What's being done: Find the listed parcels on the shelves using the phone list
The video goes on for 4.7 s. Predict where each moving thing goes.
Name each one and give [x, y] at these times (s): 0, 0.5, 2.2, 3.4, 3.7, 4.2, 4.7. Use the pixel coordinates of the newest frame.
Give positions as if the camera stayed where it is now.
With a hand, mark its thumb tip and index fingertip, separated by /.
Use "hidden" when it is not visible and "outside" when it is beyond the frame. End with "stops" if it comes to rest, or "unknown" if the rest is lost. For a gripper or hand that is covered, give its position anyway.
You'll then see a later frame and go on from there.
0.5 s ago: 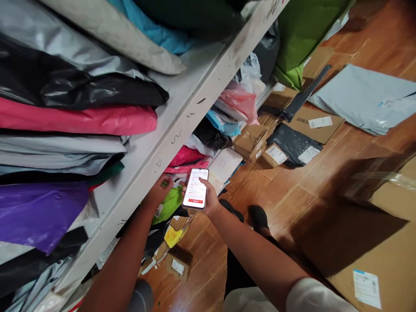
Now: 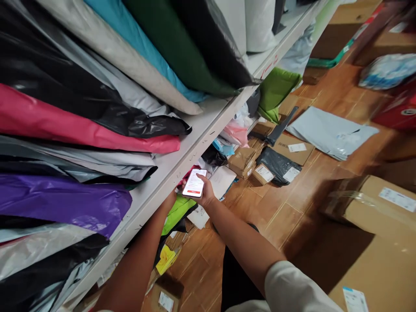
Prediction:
smartphone: [194, 183] [203, 194] outside hidden hidden hidden hidden
light grey plastic mailer parcel: hidden [186, 198] [264, 227] hidden hidden hidden hidden
left hand: [174, 191]/[179, 187] [177, 210]/[178, 204] [273, 222]/[280, 229] unknown
right hand: [196, 175]/[192, 178] [199, 187]/[196, 189] outside unknown

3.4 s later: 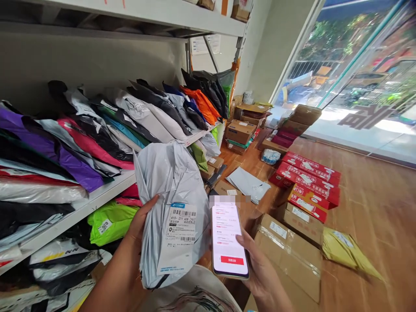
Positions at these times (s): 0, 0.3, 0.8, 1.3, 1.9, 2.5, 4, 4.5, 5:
smartphone: [228, 238] [219, 238] [216, 236] [214, 233] [214, 232] [211, 232] [59, 298] outside outside
light grey plastic mailer parcel: [172, 212] [165, 215] [165, 214] [162, 212] [162, 210] [155, 212] hidden hidden hidden
left hand: [161, 198]/[174, 199] [158, 201]/[168, 196] [155, 200]/[169, 203] [154, 198]/[173, 204] [154, 197]/[167, 197] [147, 199]/[157, 194] unknown
right hand: [232, 235]/[225, 223] [223, 269]/[219, 218] [216, 262]/[217, 214] [214, 257]/[216, 211] [214, 257]/[214, 210] [214, 260]/[211, 209] [60, 272]/[69, 270] outside outside

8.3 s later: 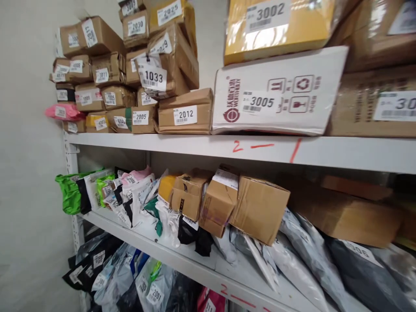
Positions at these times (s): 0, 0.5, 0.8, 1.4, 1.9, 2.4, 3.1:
smartphone: hidden outside outside [194, 215] [196, 214] [198, 216] outside
black plastic mailer parcel: [195, 237] [195, 237] [194, 238] [193, 232] [190, 235] [174, 252] [173, 254]

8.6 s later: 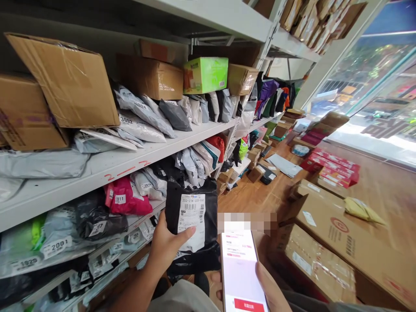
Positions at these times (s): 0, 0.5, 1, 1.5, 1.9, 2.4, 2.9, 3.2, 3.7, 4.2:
smartphone: [242, 272] [222, 253] [221, 255] [219, 253] [220, 251] [217, 247] [216, 246] stops
black plastic mailer parcel: [192, 225] [184, 223] [183, 226] [181, 222] [182, 222] [181, 221] [180, 220] [178, 220] stops
left hand: [192, 225]/[177, 208] [186, 224]/[172, 208] [186, 227]/[169, 209] [184, 227]/[170, 210] [185, 227]/[169, 209] [184, 225]/[168, 209] [183, 224]/[168, 208] [182, 224]/[168, 208] stops
right hand: [252, 259]/[227, 257] [224, 280]/[219, 230] [221, 277]/[218, 230] [220, 275]/[216, 229] [220, 270]/[220, 227] [217, 269]/[221, 224] [215, 270]/[218, 223] [214, 266]/[219, 224] stops

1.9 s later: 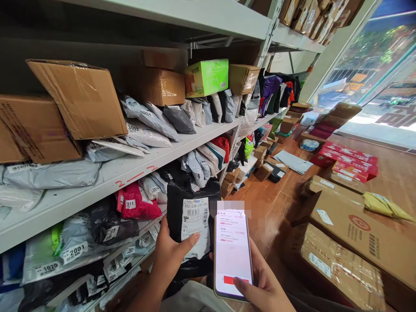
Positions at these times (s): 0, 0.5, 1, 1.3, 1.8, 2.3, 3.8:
smartphone: [233, 254] [229, 250] [228, 249] [226, 250] [226, 247] [226, 248] [244, 254]
black plastic mailer parcel: [192, 225] [191, 225] [191, 224] [189, 223] [188, 222] [188, 221] [207, 221]
left hand: [196, 230]/[179, 213] [195, 228]/[178, 212] [194, 228]/[178, 211] [193, 228]/[177, 212] [191, 225]/[179, 210] [191, 225]/[180, 210] [209, 219]/[197, 206]
right hand: [234, 275]/[231, 229] [231, 274]/[231, 226] [230, 274]/[229, 226] [228, 271]/[229, 226] [229, 269]/[229, 225] [226, 271]/[228, 224] [259, 241]/[246, 230]

